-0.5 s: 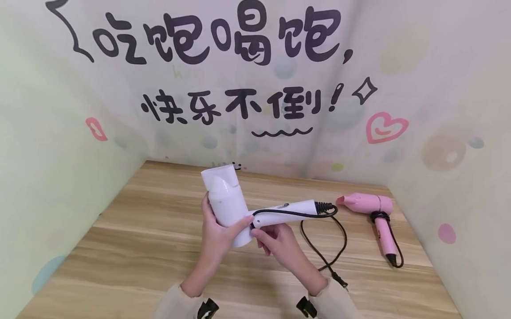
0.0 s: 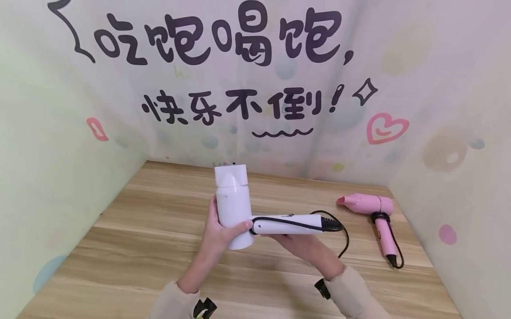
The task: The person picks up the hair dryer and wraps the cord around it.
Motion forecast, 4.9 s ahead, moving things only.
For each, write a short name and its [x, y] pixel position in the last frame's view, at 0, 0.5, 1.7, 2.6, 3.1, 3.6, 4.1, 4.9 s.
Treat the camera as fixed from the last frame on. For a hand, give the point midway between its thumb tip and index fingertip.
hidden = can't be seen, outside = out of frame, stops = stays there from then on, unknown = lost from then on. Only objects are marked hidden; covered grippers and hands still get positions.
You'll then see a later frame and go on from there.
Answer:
white hair dryer with black cord: [252, 222] [257, 237] [243, 210] [249, 213] [257, 216] [261, 219] [262, 238] [271, 248]
left hand: [236, 206] [246, 216] [233, 198] [235, 198] [242, 199] [246, 202] [251, 213] [261, 222]
right hand: [262, 222] [279, 219] [269, 234] [257, 241] [276, 218] [292, 219] [296, 217] [289, 230]

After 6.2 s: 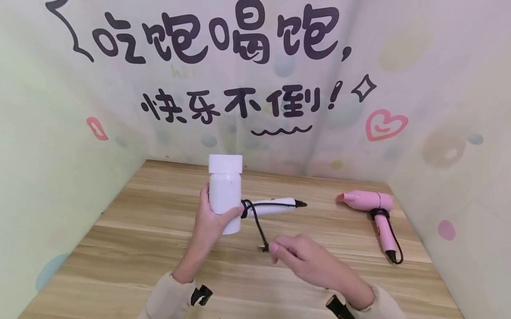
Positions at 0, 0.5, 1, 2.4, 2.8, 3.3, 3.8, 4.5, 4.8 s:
white hair dryer with black cord: [240, 205] [249, 209] [256, 222] [262, 235] [253, 219] [237, 201] [237, 198] [254, 219] [254, 225]
left hand: [227, 194] [235, 199] [244, 207] [255, 217] [244, 205] [226, 191] [223, 191] [239, 203] [241, 205]
right hand: [271, 254] [256, 255] [276, 220] [279, 226] [282, 224] [263, 249] [248, 254] unknown

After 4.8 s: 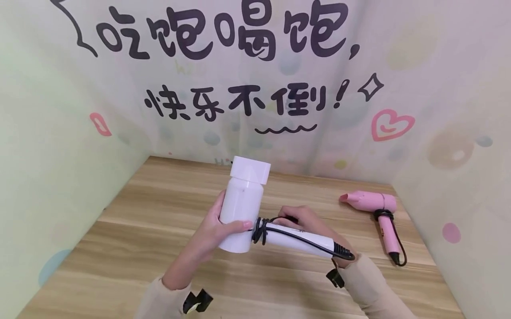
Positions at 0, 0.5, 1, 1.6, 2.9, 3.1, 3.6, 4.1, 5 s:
white hair dryer with black cord: [258, 225] [259, 234] [258, 224] [244, 204] [254, 216] [256, 224] [256, 232] [254, 221] [255, 217]
left hand: [245, 205] [253, 213] [252, 208] [232, 191] [240, 202] [243, 204] [249, 211] [246, 205] [242, 199]
right hand: [276, 223] [280, 214] [270, 224] [254, 251] [281, 215] [274, 219] [287, 210] [277, 221] [295, 202]

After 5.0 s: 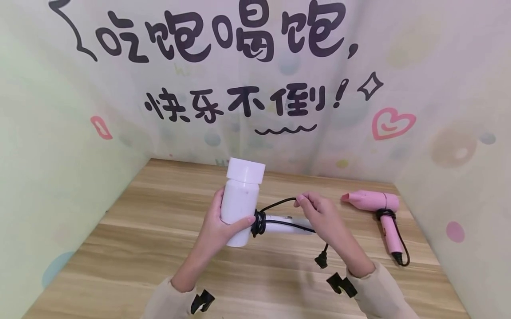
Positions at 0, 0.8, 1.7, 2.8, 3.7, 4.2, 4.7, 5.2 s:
white hair dryer with black cord: [255, 218] [249, 205] [253, 216] [261, 234] [248, 207] [249, 207] [260, 219] [267, 234]
left hand: [241, 201] [235, 193] [239, 199] [255, 213] [235, 195] [234, 197] [245, 204] [254, 214]
right hand: [295, 202] [258, 234] unknown

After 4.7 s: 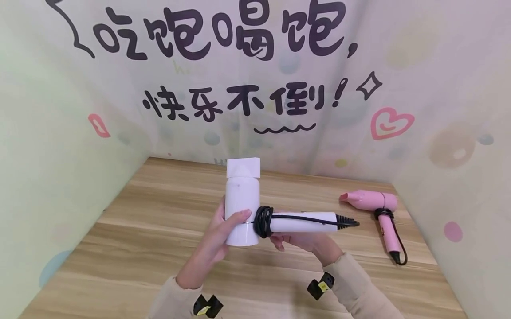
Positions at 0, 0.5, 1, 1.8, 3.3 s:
white hair dryer with black cord: [260, 218] [267, 233] [265, 242] [270, 241] [345, 229]
left hand: [245, 203] [254, 213] [259, 222] [259, 216] [233, 217]
right hand: [270, 232] [266, 227] [267, 239] [269, 247] [339, 231]

